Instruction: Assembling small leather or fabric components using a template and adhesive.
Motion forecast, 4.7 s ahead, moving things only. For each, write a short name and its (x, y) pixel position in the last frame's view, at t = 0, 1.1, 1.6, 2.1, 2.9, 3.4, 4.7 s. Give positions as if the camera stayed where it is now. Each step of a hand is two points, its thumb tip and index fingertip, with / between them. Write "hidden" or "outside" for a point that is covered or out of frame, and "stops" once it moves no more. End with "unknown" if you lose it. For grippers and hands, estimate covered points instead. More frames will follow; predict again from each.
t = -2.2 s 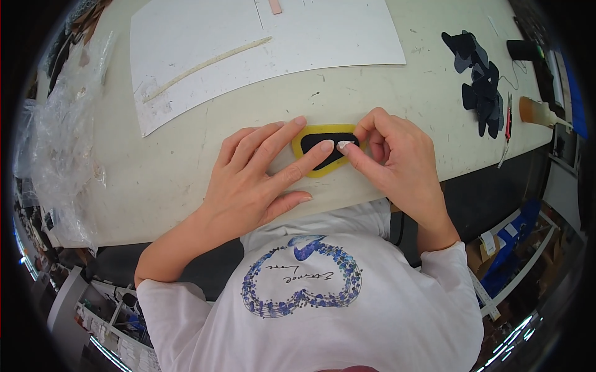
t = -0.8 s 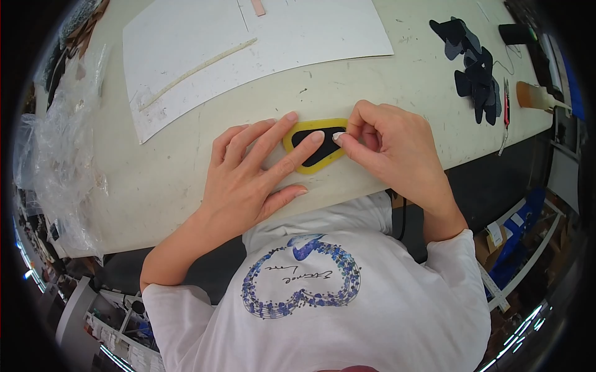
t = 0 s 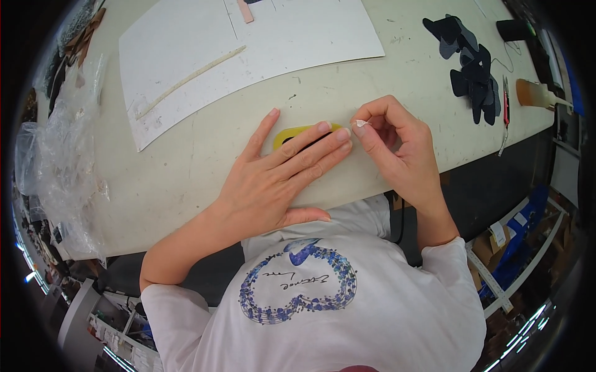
yellow triangular plastic template: (300, 137) (300, 137) (300, 137) (300, 137) (300, 137) (300, 137) (310, 143)
dark triangular patch with gray center: (300, 142) (300, 142) (300, 142) (300, 142) (300, 142) (300, 142) (316, 144)
left hand: (329, 218)/(341, 140) (294, 212)/(282, 139) (276, 195)/(284, 156) (300, 205)/(308, 145) (264, 187)/(275, 136) (278, 198)/(293, 154) (293, 187)/(311, 141)
right hand: (356, 127)/(359, 123) (328, 202)/(320, 123) (317, 209)/(288, 144) (360, 158)/(347, 118) (341, 169)/(320, 127) (323, 202)/(299, 141) (332, 172)/(328, 121)

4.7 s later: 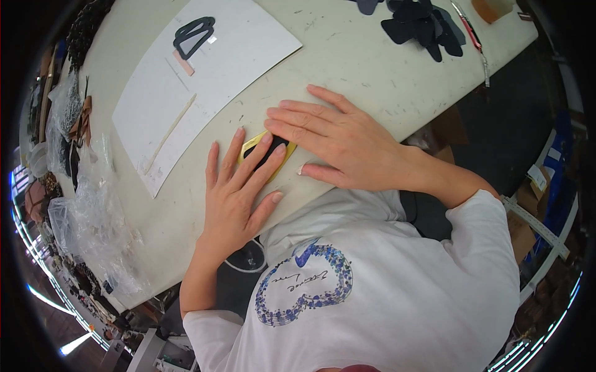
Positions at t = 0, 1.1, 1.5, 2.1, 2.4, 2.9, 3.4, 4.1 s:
yellow triangular plastic template: (265, 151) (246, 128) (253, 150) (258, 175) (258, 175) (258, 175) (258, 175) (260, 193)
dark triangular patch with gray center: (267, 150) (236, 138) (236, 155) (229, 146) (214, 134) (225, 136) (227, 129) (273, 107)
left hand: (278, 193)/(277, 148) (241, 143)/(236, 135) (241, 163)/(239, 151) (246, 193)/(215, 149) (234, 138)/(236, 130) (243, 134)/(251, 128) (238, 141)/(245, 126) (262, 168)/(272, 133)
right hand: (303, 169)/(274, 127) (268, 127)/(268, 122) (266, 138)/(252, 129) (250, 130)/(254, 129) (227, 109)/(233, 119) (227, 111)/(230, 118) (231, 101)/(230, 102) (321, 112)/(306, 105)

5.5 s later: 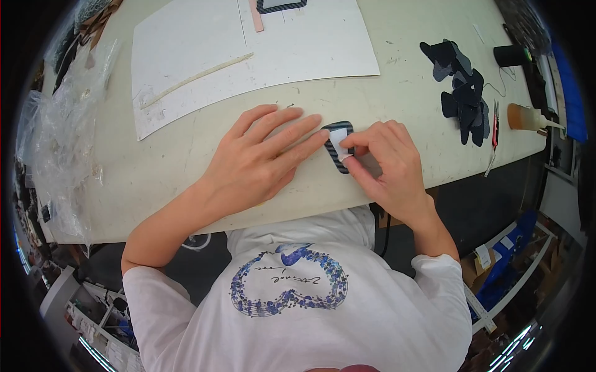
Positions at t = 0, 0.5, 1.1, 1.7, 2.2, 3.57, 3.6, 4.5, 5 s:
dark triangular patch with gray center: (340, 144) (341, 141) (346, 143) (347, 140) (341, 141) (341, 137) (341, 137) (339, 134) (334, 132)
left hand: (277, 156)/(321, 134) (302, 166)/(333, 147) (304, 163)/(333, 147) (304, 165)/(338, 145) (305, 189)/(331, 157) (299, 167)/(335, 129) (300, 166)/(335, 127) (295, 147)/(328, 105) (296, 132)/(325, 98)
right hand: (354, 156)/(351, 146) (346, 132)/(346, 120) (344, 128)/(337, 115) (363, 122)/(354, 108) (358, 170)/(341, 143) (356, 191)/(341, 164) (355, 193)/(341, 166) (367, 162)/(355, 138) (350, 142)/(348, 98)

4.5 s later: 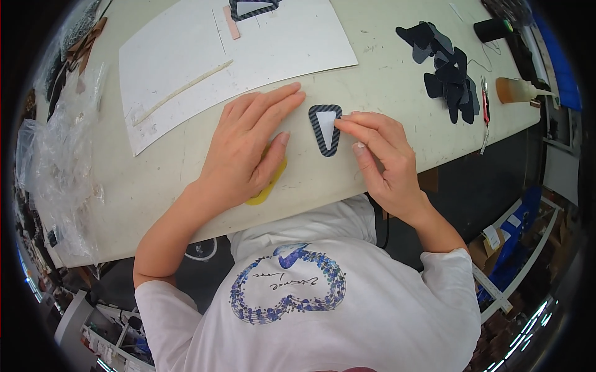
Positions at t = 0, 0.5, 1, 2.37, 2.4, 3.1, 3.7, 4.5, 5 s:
yellow triangular plastic template: (266, 183) (266, 183) (266, 183) (266, 183) (266, 183) (266, 183) (266, 183) (266, 183) (260, 169)
dark triangular patch with gray center: (326, 127) (320, 126) (278, 107) (269, 90) (269, 90) (263, 5) outside outside outside
stack of dark triangular patches: (253, 7) (253, 7) (253, 7) (253, 7) (253, 7) (253, 7) outside outside outside
left hand: (282, 145)/(309, 100) (281, 131)/(305, 93) (274, 120)/(268, 83) (243, 94)/(247, 91) (243, 94)/(246, 90) (252, 116)/(273, 116) (537, 273)/(523, 281) (478, 325)/(472, 313) (287, 211)/(283, 179)
right hand: (356, 151)/(340, 128) (336, 134)/(327, 90) (285, 115)/(276, 78) (275, 71)/(273, 55) (274, 71)/(272, 55) outside outside outside outside

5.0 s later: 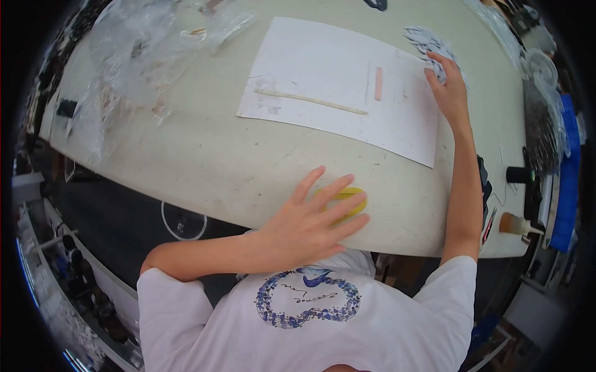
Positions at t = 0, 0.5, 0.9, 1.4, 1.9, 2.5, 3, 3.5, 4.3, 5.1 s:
yellow triangular plastic template: (346, 202) (225, 139) (216, 144) stops
large white sheet with tape strips: (345, 86) (345, 86) (362, 115) (365, 122) (360, 112) stops
small light gray fabric triangle: hidden hidden (453, 94) (477, 74) (463, 76) (319, 144) (315, 154) (296, 174) (283, 162) (278, 138)
small light gray fabric triangle: hidden hidden hidden (483, 73) (433, 91) (338, 133) (339, 129) (340, 126) hidden hidden
left hand: (344, 242)/(357, 218) (209, 156)/(227, 139) (287, 135)/(304, 104) (295, 152)/(303, 116) (289, 140)/(308, 118) (320, 137)/(323, 123) (307, 170)/(305, 151) (285, 172)/(299, 163) (283, 183)/(274, 181) (259, 182)/(270, 159)
right hand: (427, 70)/(429, 54) (446, 62)/(450, 55) (450, 91)/(450, 85) (479, 74)/(469, 69) (470, 82)/(466, 74) (350, 123)/(339, 112) (330, 147)/(323, 141) (304, 166)/(287, 149) (288, 154)/(293, 153) (284, 122)/(291, 122)

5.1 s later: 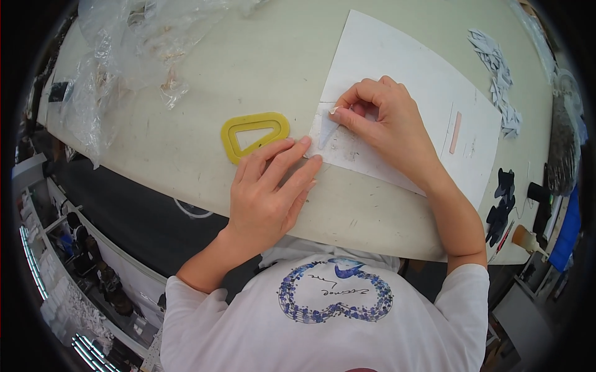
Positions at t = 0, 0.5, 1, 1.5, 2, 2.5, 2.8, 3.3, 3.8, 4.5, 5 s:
small light gray fabric triangle: hidden hidden hidden hidden (405, 133) (412, 138) (399, 193) (361, 157) (347, 133) (346, 130) (352, 120)
left hand: (301, 182)/(317, 157) (303, 174)/(323, 138) (300, 174)/(319, 139) (309, 162)/(320, 130) (324, 181)/(321, 122) (305, 164)/(291, 109) (368, 166)/(381, 152) (344, 173)/(344, 153) (315, 192)/(335, 158) (320, 187)/(343, 151) (322, 187)/(345, 152)
right hand: (336, 112)/(342, 112) (333, 112)/(341, 111) (362, 142)/(335, 127) (391, 116)/(368, 99) (414, 130)/(404, 114) (407, 148)/(402, 136) (401, 190)/(393, 187) (369, 144)/(370, 144) (356, 119)/(363, 120) (354, 119)/(363, 121) (377, 148)/(354, 131)

